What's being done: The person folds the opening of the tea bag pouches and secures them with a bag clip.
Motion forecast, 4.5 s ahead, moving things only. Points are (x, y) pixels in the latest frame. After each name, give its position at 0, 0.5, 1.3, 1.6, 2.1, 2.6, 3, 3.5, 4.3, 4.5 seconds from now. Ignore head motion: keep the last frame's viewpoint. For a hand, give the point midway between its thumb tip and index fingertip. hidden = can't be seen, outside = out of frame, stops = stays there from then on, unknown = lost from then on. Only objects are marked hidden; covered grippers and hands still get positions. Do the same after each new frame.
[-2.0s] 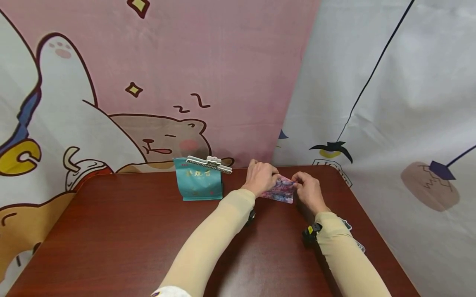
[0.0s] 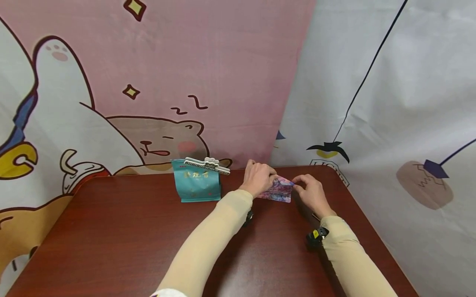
right hand: (300, 185) (303, 187) (310, 193) (313, 196) (321, 202) (329, 206) (335, 209) (340, 212) (344, 219) (345, 222)

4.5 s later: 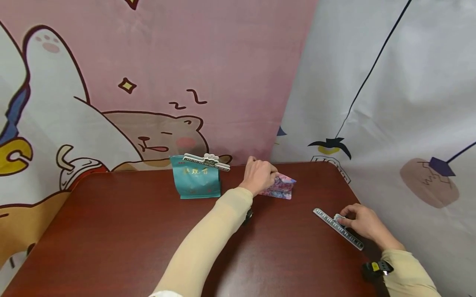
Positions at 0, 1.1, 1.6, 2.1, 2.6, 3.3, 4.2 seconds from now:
black piano-key bag clip: (338, 227) (339, 226) (341, 222) (338, 217) (330, 208) (323, 199) (318, 192)
right hand: (346, 219) (348, 219) (348, 218) (343, 212) (338, 203) (332, 194) (330, 186)

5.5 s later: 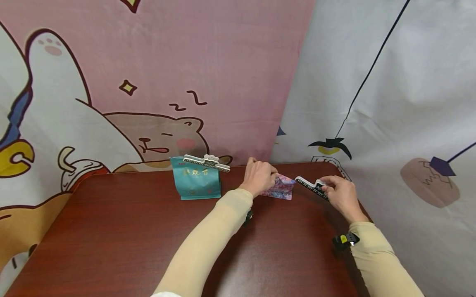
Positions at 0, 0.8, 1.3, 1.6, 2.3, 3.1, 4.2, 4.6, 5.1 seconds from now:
black piano-key bag clip: (315, 188) (312, 188) (311, 187) (310, 187) (308, 187) (305, 185) (300, 183) stops
right hand: (330, 183) (327, 183) (325, 182) (324, 182) (323, 182) (319, 180) (314, 179) stops

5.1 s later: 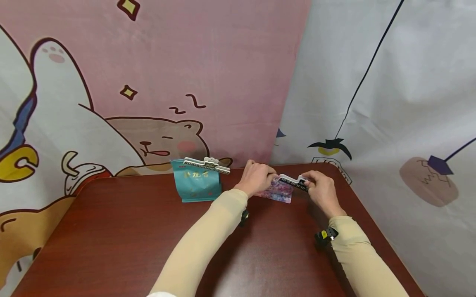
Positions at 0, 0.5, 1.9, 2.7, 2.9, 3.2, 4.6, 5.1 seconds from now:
black piano-key bag clip: (297, 183) (296, 182) (294, 182) (292, 181) (292, 182) (292, 181) (289, 181) (287, 180)
right hand: (311, 179) (310, 178) (307, 177) (305, 176) (305, 176) (305, 177) (302, 176) (300, 175)

